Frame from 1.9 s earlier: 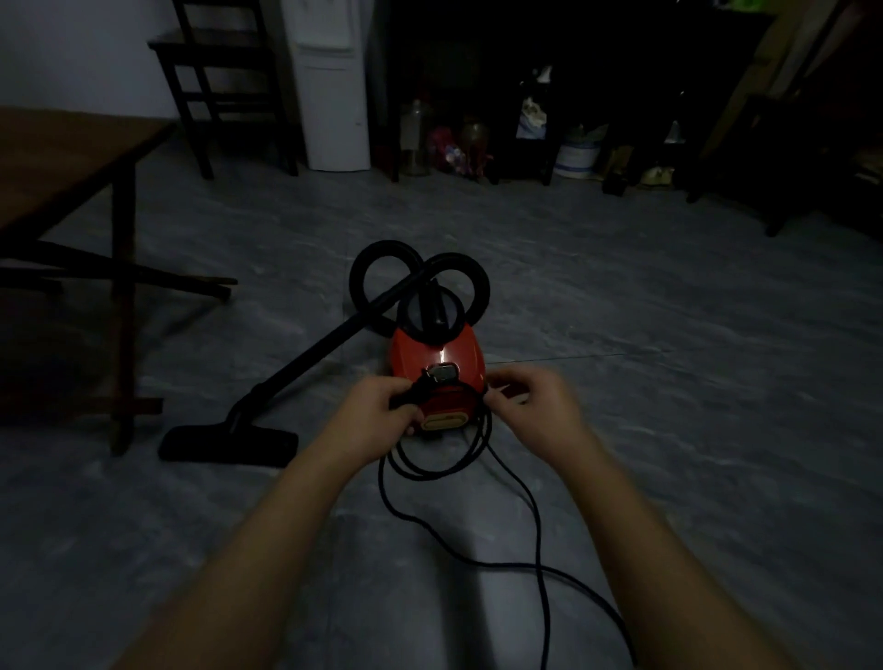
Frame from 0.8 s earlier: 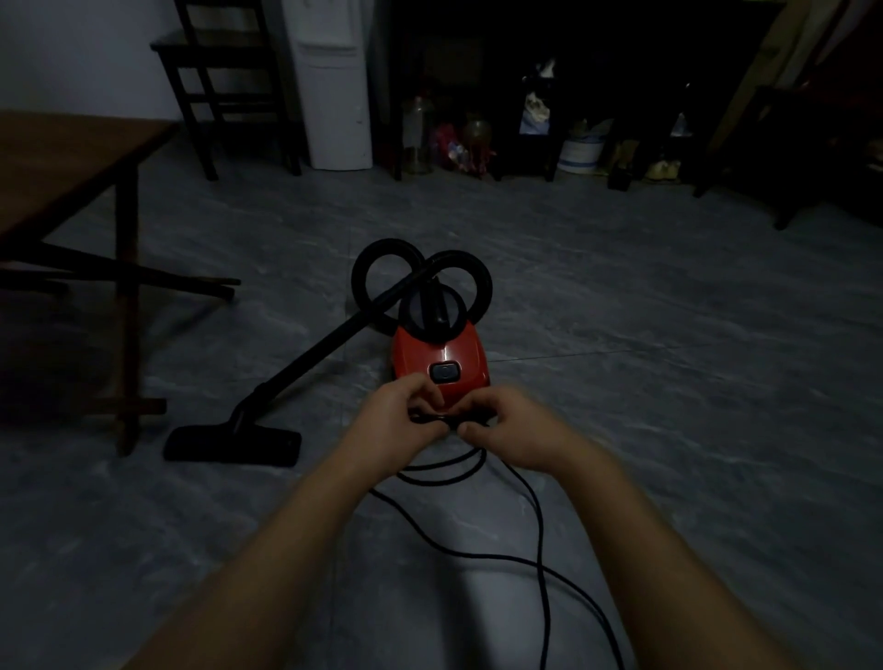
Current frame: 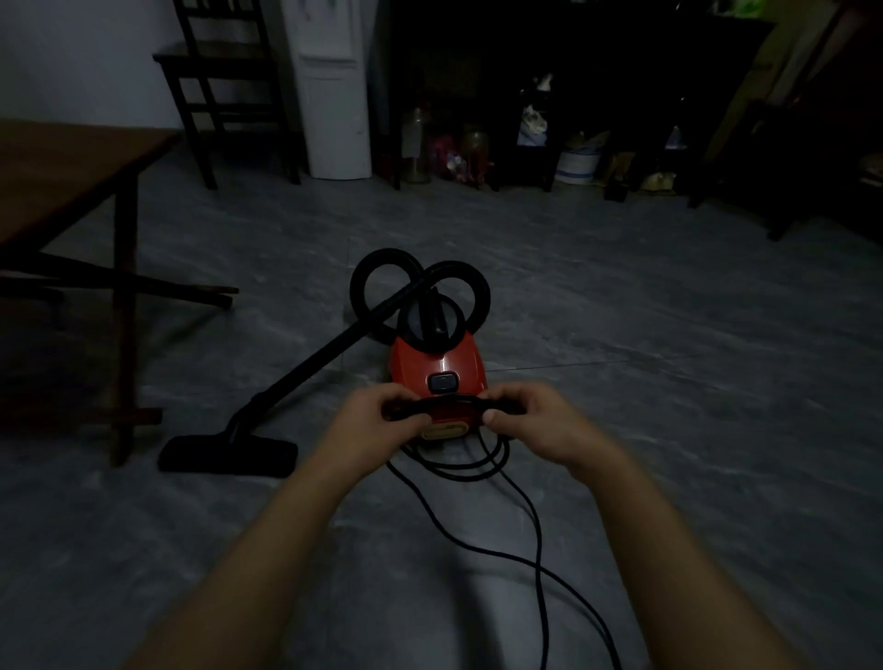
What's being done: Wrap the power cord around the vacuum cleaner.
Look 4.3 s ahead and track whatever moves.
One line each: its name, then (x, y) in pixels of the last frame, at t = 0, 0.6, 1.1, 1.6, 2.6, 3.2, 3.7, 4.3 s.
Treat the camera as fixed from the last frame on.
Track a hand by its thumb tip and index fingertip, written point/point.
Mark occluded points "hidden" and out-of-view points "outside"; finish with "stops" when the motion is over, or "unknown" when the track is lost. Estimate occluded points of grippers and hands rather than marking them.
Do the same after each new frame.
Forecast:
black power cord: (453, 463) (437, 479) (431, 481) (448, 437) (435, 452) (446, 431) (441, 450) (442, 439)
left hand: (427, 420)/(426, 410) (432, 425)/(440, 411) (439, 413)/(442, 401) (419, 385)/(425, 369) (430, 391)/(434, 381) (406, 362)/(418, 360) (416, 383)/(429, 376) (420, 372)/(430, 372)
right hand: (490, 416)/(478, 411) (466, 413)/(459, 397) (455, 420)/(444, 416) (499, 383)/(489, 384) (462, 390)/(455, 395) (499, 366)/(487, 374) (470, 389)/(459, 379) (482, 366)/(469, 376)

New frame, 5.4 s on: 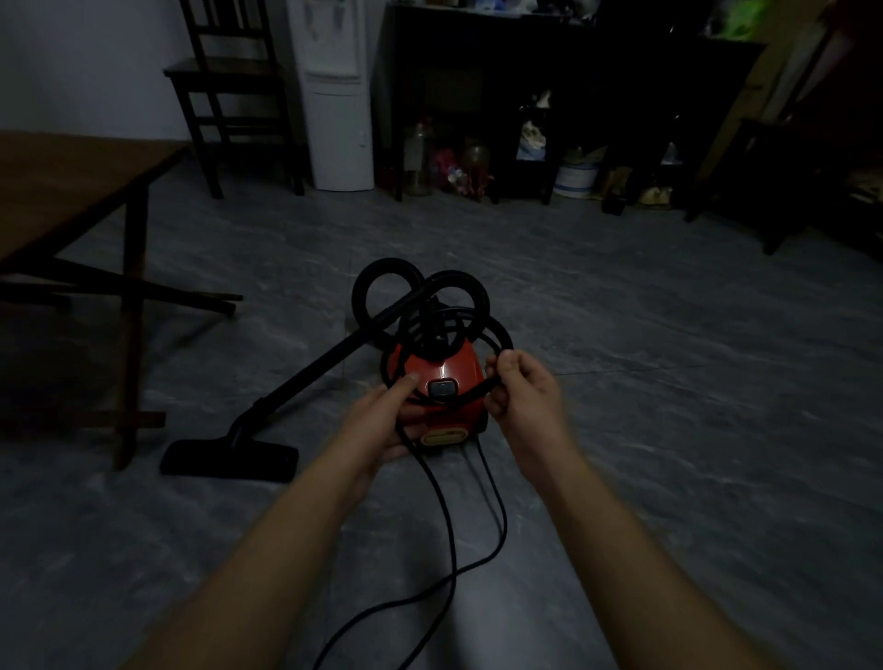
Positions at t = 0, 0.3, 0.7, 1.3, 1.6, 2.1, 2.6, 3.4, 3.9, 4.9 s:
black power cord: (441, 402) (438, 399) (435, 411) (431, 445) (433, 458) (439, 463) (435, 460) (422, 478) (429, 457) (436, 417)
left hand: (417, 370)/(422, 380) (410, 374)/(405, 368) (397, 377)/(394, 352) (397, 379)/(412, 371) (425, 395)/(438, 388) (417, 382)/(413, 379) (412, 391)/(426, 373) (435, 424)/(428, 408) (425, 410)/(420, 395) (401, 373)/(405, 358)
right hand: (500, 351)/(484, 363) (494, 354)/(476, 365) (489, 370)/(471, 388) (477, 392)/(468, 379) (459, 397)/(445, 386) (467, 393)/(456, 402) (467, 395)/(458, 394) (437, 434)/(433, 411) (452, 413)/(447, 399) (483, 391)/(478, 382)

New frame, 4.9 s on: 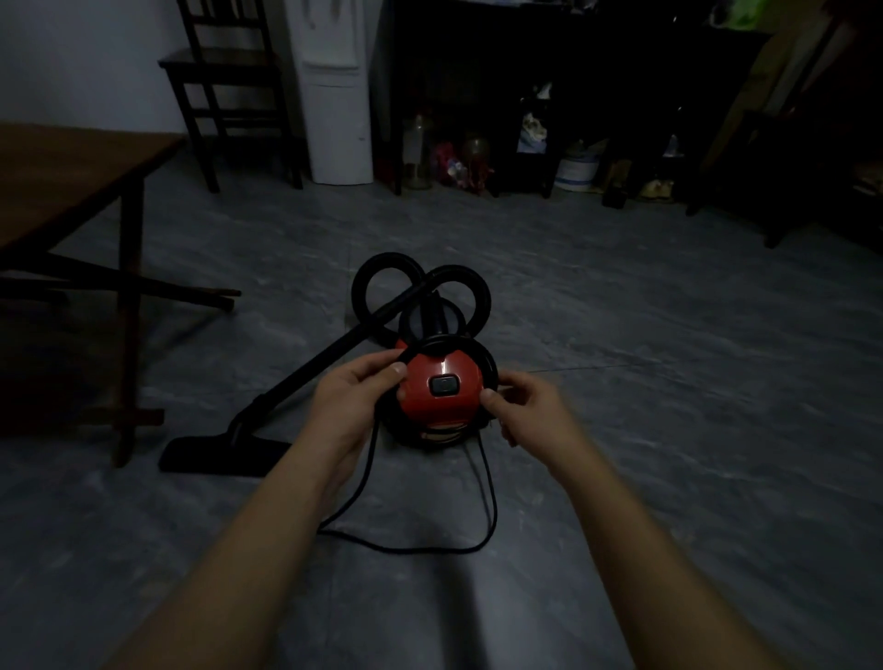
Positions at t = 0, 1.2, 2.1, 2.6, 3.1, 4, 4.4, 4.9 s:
black power cord: (439, 414) (446, 421) (439, 422) (439, 455) (454, 425) (451, 434) (445, 457) (443, 454)
left hand: (403, 369)/(407, 354) (432, 387)/(429, 379) (405, 370)/(410, 349) (430, 394)/(444, 380) (431, 385)/(432, 376) (419, 382)/(430, 350) (428, 397)/(446, 377) (434, 398)/(449, 371)
right hand: (486, 388)/(482, 379) (494, 363)/(483, 361) (483, 377)/(474, 386) (458, 395)/(452, 400) (496, 366)/(486, 380) (489, 383)/(478, 381) (469, 391)/(462, 379) (465, 394)/(456, 404)

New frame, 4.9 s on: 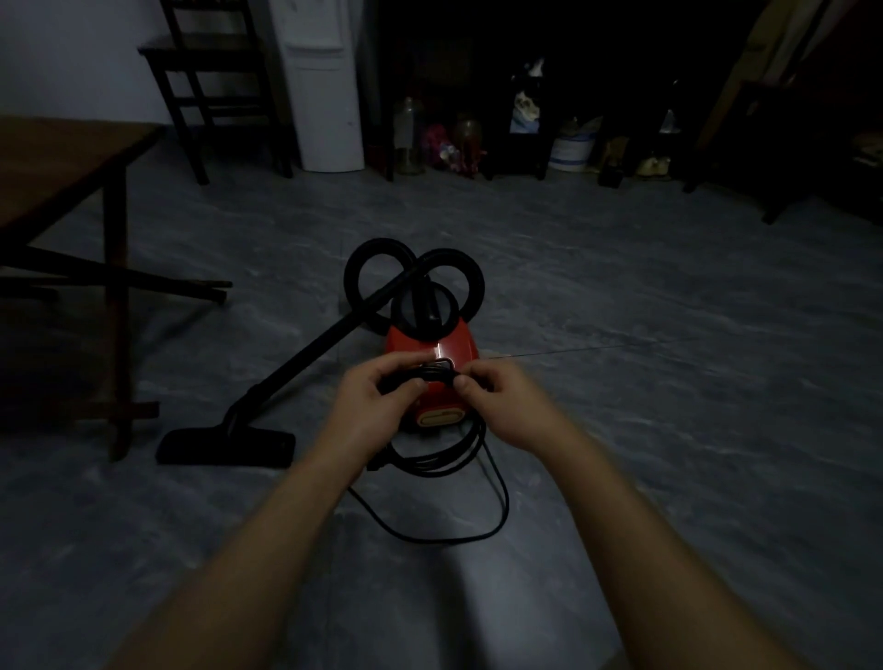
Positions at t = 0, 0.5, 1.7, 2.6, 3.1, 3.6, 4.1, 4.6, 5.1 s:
black power cord: (432, 435) (450, 379) (430, 392) (443, 396) (442, 405) (447, 403) (443, 398) (429, 401) (427, 457)
left hand: (422, 379)/(435, 352) (400, 371)/(404, 364) (402, 365)/(400, 364) (417, 390)/(418, 346) (411, 378)/(417, 368) (416, 372)/(419, 350) (413, 381)/(405, 336) (397, 373)/(403, 344) (421, 419)/(440, 396)
right hand: (453, 375)/(445, 385) (498, 338)/(483, 354) (479, 350)/(465, 371) (498, 346)/(482, 365) (489, 355)/(481, 377) (491, 350)/(480, 370) (493, 348)/(481, 362) (475, 362)/(465, 348) (433, 406)/(426, 384)

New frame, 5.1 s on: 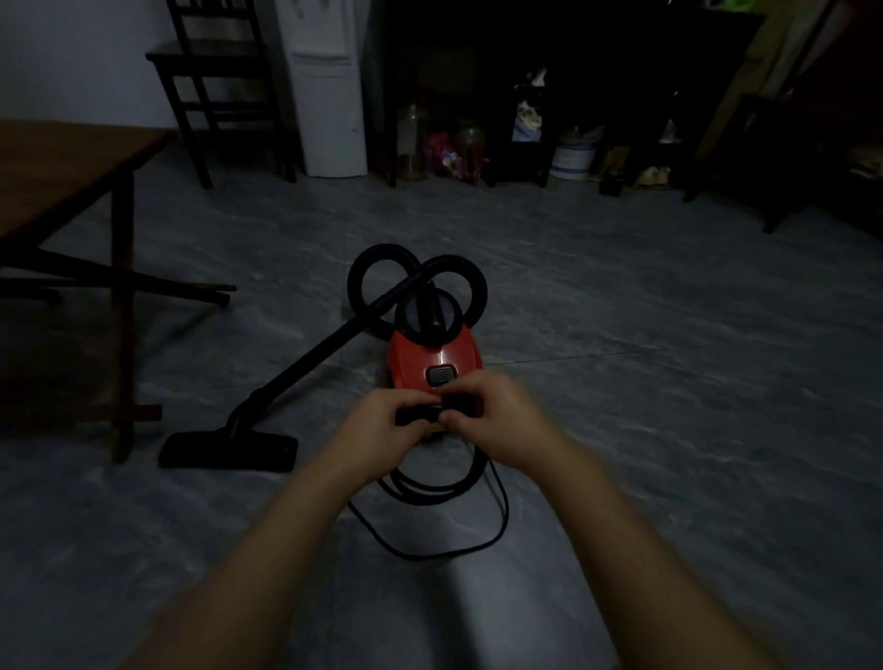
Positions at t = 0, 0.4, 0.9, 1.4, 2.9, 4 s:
black power cord: (433, 463) (427, 468) (426, 447) (428, 441) (447, 427) (445, 412)
left hand: (428, 425)/(447, 402) (427, 416)/(434, 395) (420, 402)/(428, 377) (425, 404)/(434, 377) (432, 397)/(435, 378) (427, 367)/(434, 357)
right hand: (440, 412)/(433, 390) (448, 414)/(439, 406) (455, 399)/(446, 392) (462, 404)/(450, 401) (481, 392)/(470, 387) (480, 352)/(468, 353)

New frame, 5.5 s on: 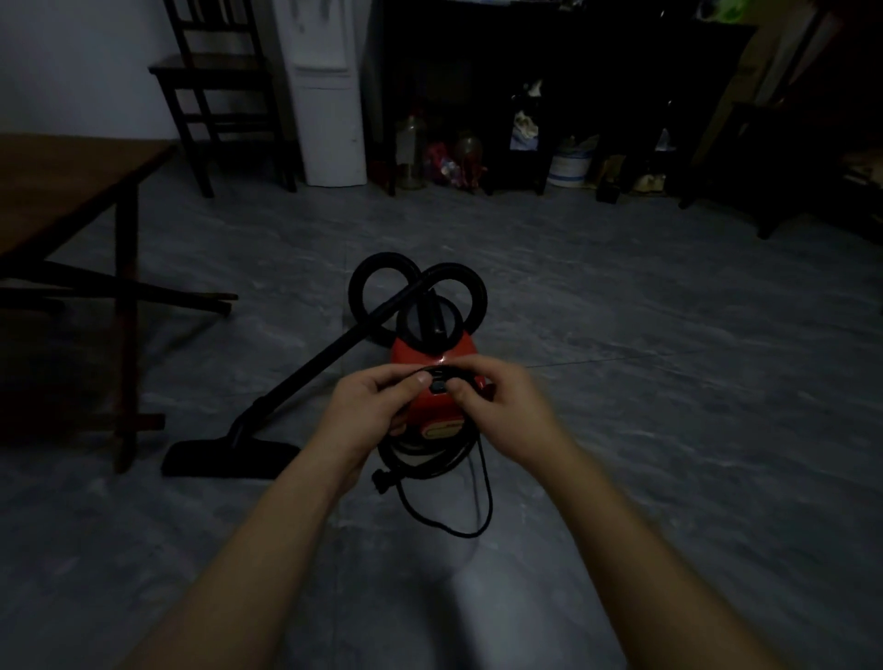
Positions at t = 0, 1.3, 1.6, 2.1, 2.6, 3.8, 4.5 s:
black power cord: (430, 435) (439, 400) (440, 418) (434, 431) (434, 428) (451, 390) (435, 433)
left hand: (423, 375)/(432, 372) (412, 355)/(417, 347) (418, 365)/(426, 358) (426, 376)/(436, 364) (420, 364)/(427, 357) (418, 373)/(407, 340) (417, 403)/(427, 394)
right hand: (448, 378)/(438, 362) (485, 363)/(473, 366) (461, 373)/(459, 360) (455, 381)/(444, 372) (455, 379)/(451, 380) (494, 351)/(480, 353) (475, 372)/(480, 350)

